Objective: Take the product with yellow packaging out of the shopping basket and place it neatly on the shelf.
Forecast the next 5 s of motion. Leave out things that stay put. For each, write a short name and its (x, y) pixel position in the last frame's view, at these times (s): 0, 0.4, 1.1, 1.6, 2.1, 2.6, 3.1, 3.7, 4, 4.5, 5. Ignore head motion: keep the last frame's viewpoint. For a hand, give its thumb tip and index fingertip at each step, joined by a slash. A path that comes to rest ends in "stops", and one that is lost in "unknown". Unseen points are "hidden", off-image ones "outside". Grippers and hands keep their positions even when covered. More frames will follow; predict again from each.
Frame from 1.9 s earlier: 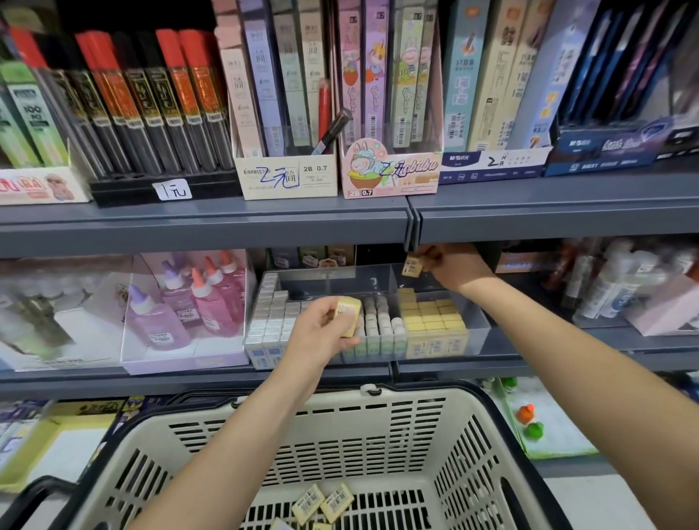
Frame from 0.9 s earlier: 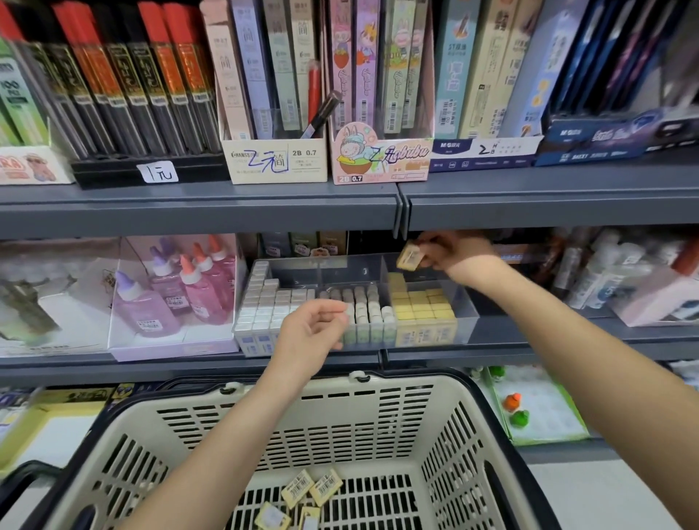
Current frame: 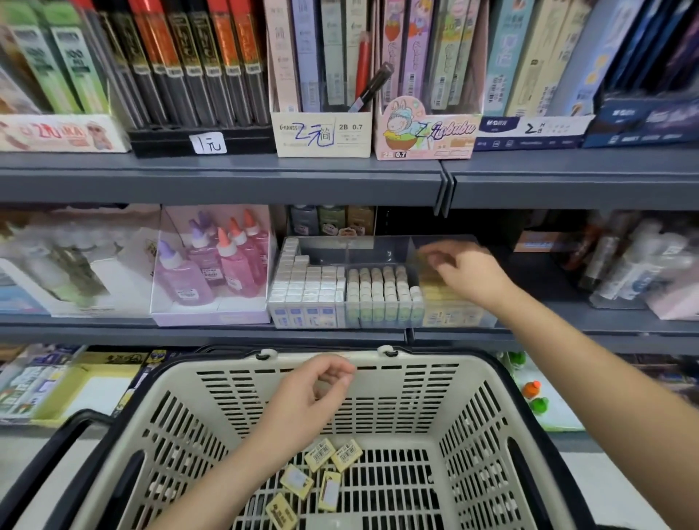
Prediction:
yellow eraser: (346, 455) (346, 455) (346, 455) (346, 455) (346, 455) (346, 455) (344, 456) (342, 457) (333, 462) (296, 452) (279, 435)
yellow eraser: (296, 481) (296, 481) (296, 481) (300, 479) (304, 477) (284, 459) (279, 445) (280, 445) (283, 441) (285, 451) (288, 443)
yellow eraser: (330, 491) (330, 491) (323, 494) (311, 480) (269, 470) (276, 478) (275, 466) (274, 472) (278, 469) (286, 475) (271, 454)
yellow eraser: (281, 511) (281, 511) (287, 491) (291, 476) (263, 460) (268, 459) (265, 447) (262, 453) (265, 452) (273, 456) (260, 441)
left hand: (347, 385)/(357, 375) (310, 451)/(311, 445) (297, 510)/(288, 494) (301, 432)/(318, 462) (284, 461)/(282, 456) (299, 461)/(303, 458) (292, 449)/(297, 444) (292, 464)/(288, 448) (295, 453)/(293, 444) (310, 462)/(308, 452) (290, 446)/(290, 435)
right hand: (430, 259)/(417, 251) (331, 451)/(331, 445) (319, 516)/(320, 474) (313, 466)/(310, 469) (322, 475)/(312, 446) (281, 487)/(290, 450) (315, 446)/(310, 449) (330, 467)/(344, 442) (324, 474)/(330, 452) (287, 482)/(296, 447) (332, 467)/(325, 440)

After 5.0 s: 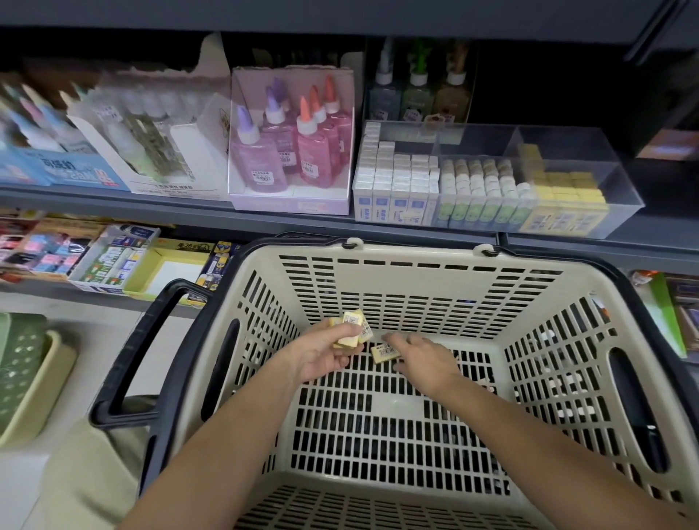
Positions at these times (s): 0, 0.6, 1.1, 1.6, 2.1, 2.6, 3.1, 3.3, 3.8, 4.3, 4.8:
yellow eraser: (384, 352) (434, 319) (565, 154) (529, 142) hidden hidden hidden hidden hidden hidden hidden
yellow eraser: (355, 323) (408, 283) (482, 182) (482, 178) (494, 173) (531, 182) (545, 185) (555, 182) (581, 132) (556, 163) hidden
yellow eraser: (362, 331) (420, 291) (487, 189) (486, 180) (497, 174) (516, 173) (527, 168) (528, 159) (504, 153) (512, 166) (562, 143)
yellow eraser: (346, 339) (395, 302) (459, 204) (459, 179) (469, 174) (495, 178) (508, 171) (505, 164) (483, 154) (489, 163) (507, 164)
yellow eraser: (337, 326) (389, 276) (448, 180) (447, 177) (457, 174) (484, 178) (494, 171) (490, 166) (468, 155) (476, 164) (490, 151)
left hand: (366, 333)/(361, 326) (424, 298)/(417, 277) (481, 198)/(469, 178) (481, 198)/(467, 169) (494, 194)/(479, 168) (539, 198)/(510, 175) (555, 187)/(523, 169) (554, 169)/(523, 165) (516, 159)/(491, 153) (524, 171)/(498, 162) (522, 149)/(512, 150)
right hand: (395, 359)/(388, 335) (444, 321)/(441, 304) (576, 161)/(589, 145) (540, 136)/(532, 130) (538, 121)/(528, 134) (524, 175)/(518, 156) (529, 163)/(538, 153) (537, 162)/(542, 156) (592, 126)/(580, 120) (562, 152)/(543, 164) (580, 116)/(566, 117)

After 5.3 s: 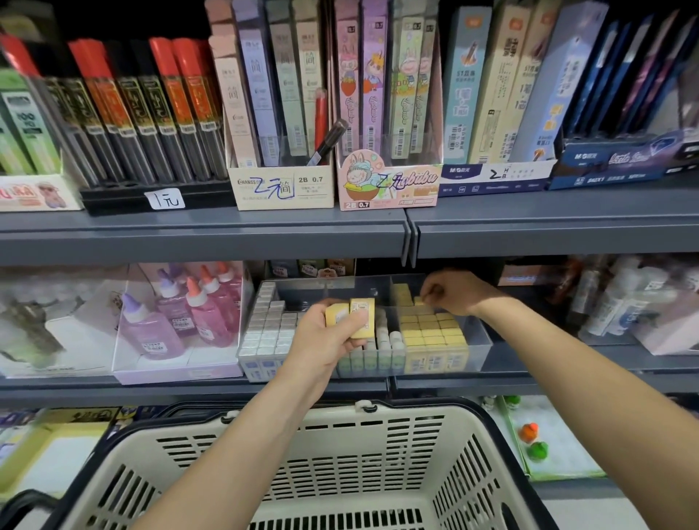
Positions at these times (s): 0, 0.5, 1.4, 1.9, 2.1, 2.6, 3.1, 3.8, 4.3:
yellow eraser: (363, 318) (385, 317) (423, 295) hidden hidden hidden hidden hidden hidden
yellow eraser: (337, 315) (361, 315) (362, 319) (391, 330) (410, 311) (421, 291) (427, 293) hidden hidden
left hand: (365, 312)/(352, 303) (381, 318)/(380, 309) (363, 323)/(362, 304) (396, 330)/(395, 316) (376, 321)/(374, 308) (365, 340)/(350, 321) (330, 342)/(317, 320) (254, 354)/(243, 340) (250, 350)/(239, 336)
right hand: (427, 296)/(421, 299) (388, 296)/(381, 297) (432, 290)/(416, 294) (391, 310)/(385, 308) (419, 290)/(412, 289) (428, 277)/(422, 283) (428, 285)/(426, 279) (451, 355)/(473, 328) (444, 350)/(467, 327)

